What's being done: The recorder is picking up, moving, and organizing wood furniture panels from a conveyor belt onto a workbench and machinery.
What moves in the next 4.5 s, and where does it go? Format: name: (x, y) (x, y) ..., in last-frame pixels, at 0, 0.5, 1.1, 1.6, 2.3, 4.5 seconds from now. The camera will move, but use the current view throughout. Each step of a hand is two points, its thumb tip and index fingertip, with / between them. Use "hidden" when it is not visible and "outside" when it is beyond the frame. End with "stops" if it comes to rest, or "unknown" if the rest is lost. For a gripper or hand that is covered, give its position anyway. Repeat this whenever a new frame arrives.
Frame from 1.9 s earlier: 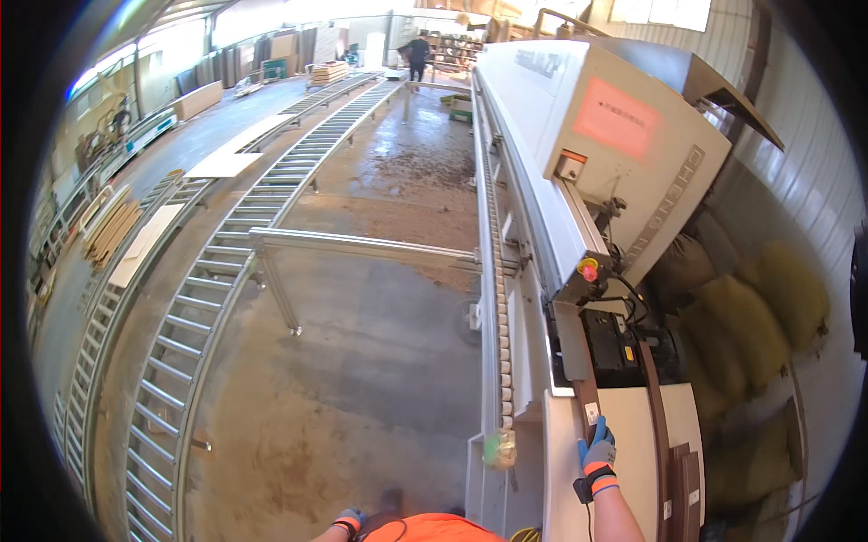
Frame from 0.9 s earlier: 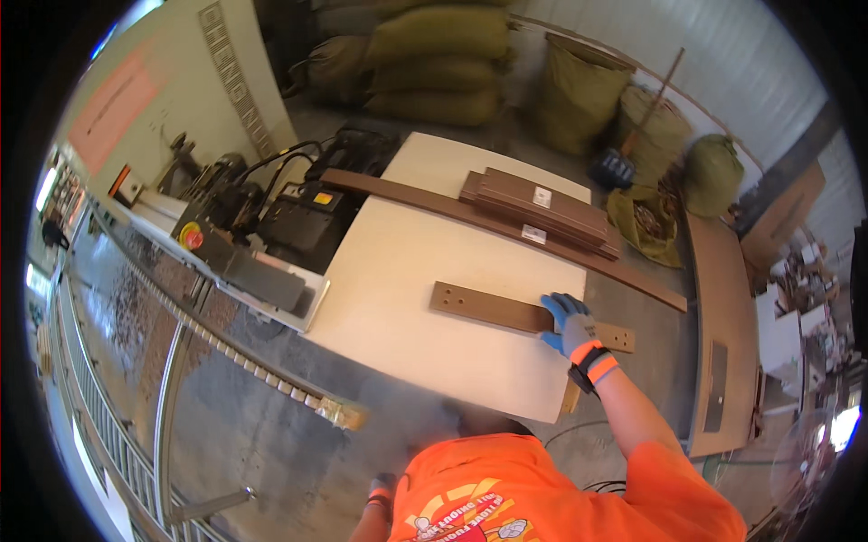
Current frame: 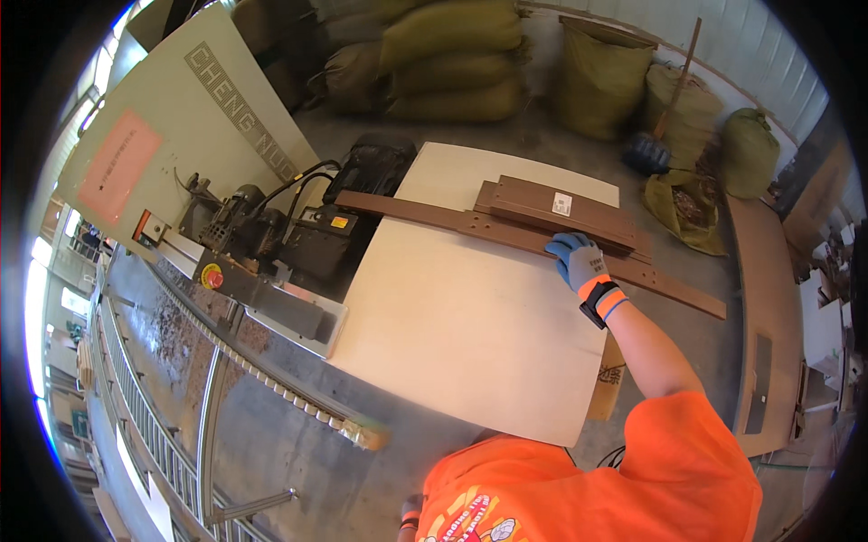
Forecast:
left hand: (429, 493)/(427, 495) (442, 498)/(439, 501) (444, 499)/(443, 500) (448, 497)/(448, 498) (443, 499)/(443, 500) (431, 482)/(427, 483)
right hand: (566, 264)/(558, 244) (569, 266)/(563, 245) (471, 336)/(442, 277) (482, 325)/(445, 279) (472, 333)/(442, 277) (571, 325)/(565, 306)

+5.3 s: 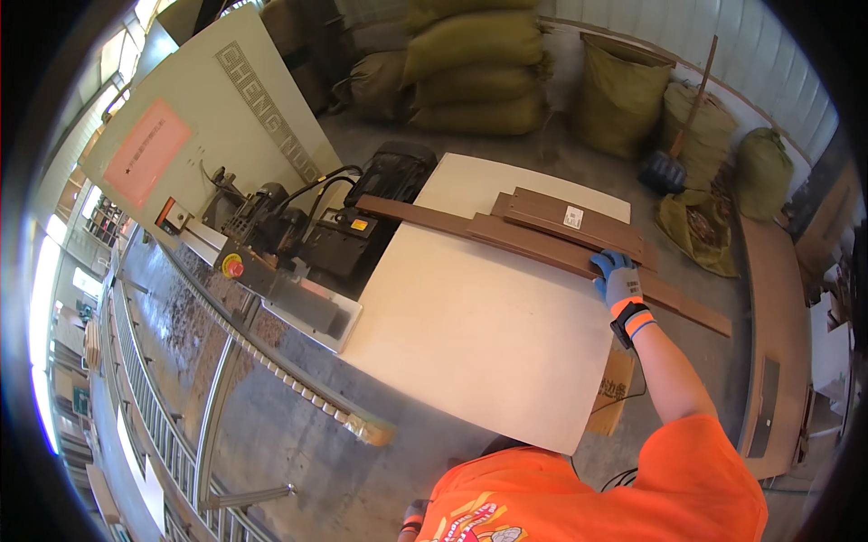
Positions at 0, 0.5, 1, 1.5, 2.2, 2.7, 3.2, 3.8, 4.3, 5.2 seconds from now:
brown wood slat with single-hole ends: hidden hidden hidden (321, 295) (381, 314) (517, 333) (555, 307) (578, 254) (592, 262) (558, 301)
left hand: (428, 498)/(430, 500) (443, 496)/(440, 498) (441, 497)/(445, 496) (452, 524)/(454, 525) (442, 521)/(444, 523) (424, 492)/(424, 494) (417, 470)/(420, 470) (381, 432)/(378, 430) (447, 254)/(439, 241) (460, 261)/(447, 254)
right hand: (601, 281)/(595, 260) (579, 299)/(578, 275) (476, 365)/(460, 325) (411, 347)/(395, 305) (437, 341)/(424, 316) (590, 367)/(594, 334) (582, 330)/(582, 308) (602, 277)/(602, 261) (683, 299)/(701, 293) (666, 336)/(678, 333)

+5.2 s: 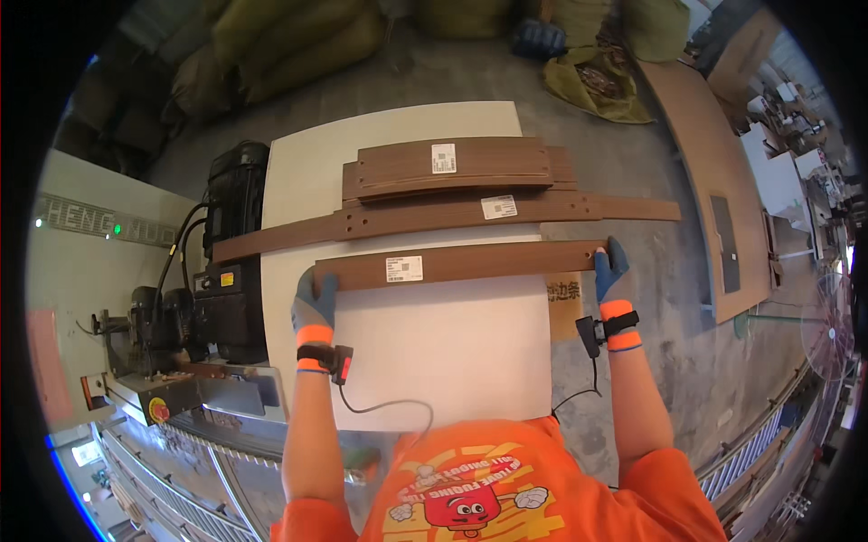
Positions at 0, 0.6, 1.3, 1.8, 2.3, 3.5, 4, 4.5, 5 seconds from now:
brown wood slat with four-hole ends: (472, 211) (474, 211) (480, 259) (462, 262) (470, 268) stops
brown wood slat with single-hole ends: (461, 262) (457, 306) stops
brown wood slat with single-hole ends: hidden (279, 379) (279, 379) (279, 379) (348, 384) (473, 255) (470, 253) (469, 305) (469, 254)
left hand: (331, 273)/(316, 267) (325, 232)/(308, 218) (358, 288)/(342, 237) (362, 279)/(362, 244) (351, 329)/(339, 278) (338, 274)/(342, 236) (344, 278)/(345, 238) (341, 324)/(342, 284) (346, 282)/(347, 243)
right hand: (604, 249)/(616, 238) (602, 209)/(609, 191) (594, 267)/(600, 230) (551, 274)/(547, 233) (414, 371)/(396, 355) (602, 259)/(593, 226) (600, 257)/(590, 221) (594, 305)/(589, 272) (592, 264)/(587, 230)

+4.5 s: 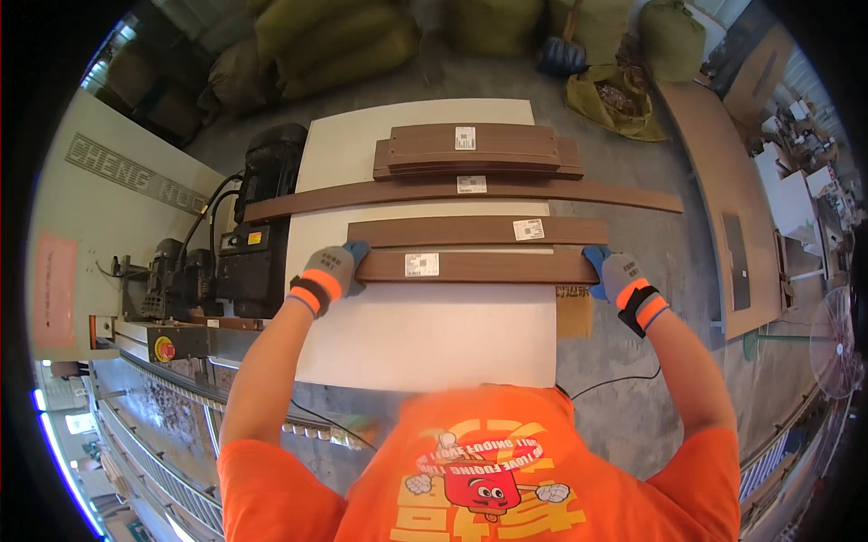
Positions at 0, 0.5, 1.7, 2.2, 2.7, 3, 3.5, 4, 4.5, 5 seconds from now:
brown wood slat with single-hole ends: (477, 267) (480, 222) (474, 224) (474, 224) (475, 222) (446, 320) (441, 327) (483, 224) stops
brown wood slat with four-hole ends: hidden (225, 321) (304, 335) (411, 333) (445, 335) (445, 335) (443, 334) (486, 232) (483, 229) hidden
left hand: (357, 284)/(361, 248) (366, 246)/(370, 211) (319, 348)/(316, 310) (380, 339)/(380, 307) (361, 242)/(366, 209) (327, 334)/(331, 297) (322, 338)/(331, 300) (361, 248)/(367, 209) (360, 248)/(365, 208) (358, 300)/(356, 267)
right hand: (597, 284)/(592, 251) (595, 245)/(590, 213) (450, 342)/(438, 308) (511, 341)/(500, 310) (591, 240)/(584, 208) (575, 329)/(569, 294) (572, 339)/(558, 310) (605, 241)/(593, 210) (602, 242)/(591, 207) (585, 295)/(579, 262)

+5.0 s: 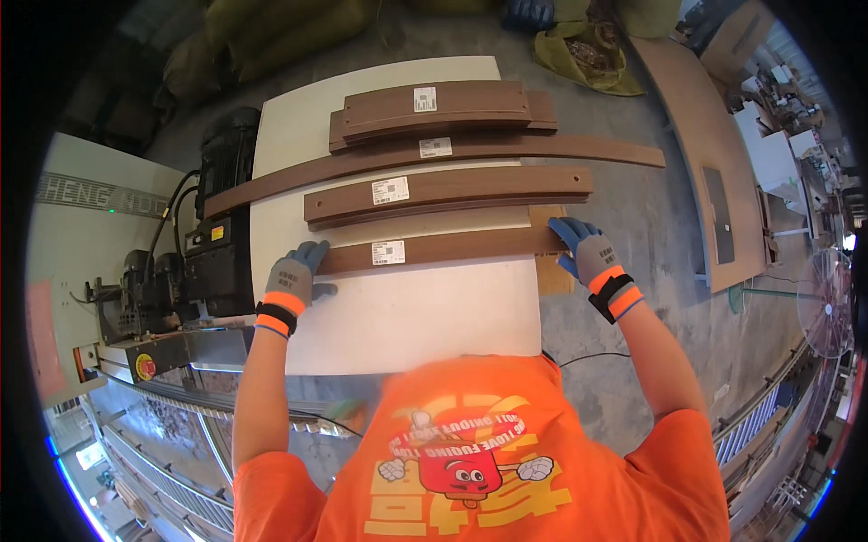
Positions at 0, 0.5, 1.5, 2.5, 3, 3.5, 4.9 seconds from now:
brown wood slat with single-hole ends: (439, 247) (448, 181) (441, 186) stops
left hand: (328, 282)/(322, 248) (311, 221)/(308, 181) (334, 280)/(303, 262) (448, 426)/(445, 423) (528, 492)/(520, 491) (504, 473)/(500, 470) (485, 469)/(485, 467)
right hand: (566, 256)/(557, 221) (586, 192)/(576, 158) (495, 267)/(488, 230) (455, 324)/(439, 285) (456, 307)/(445, 278) (452, 310)/(445, 283) (455, 329)/(447, 298)

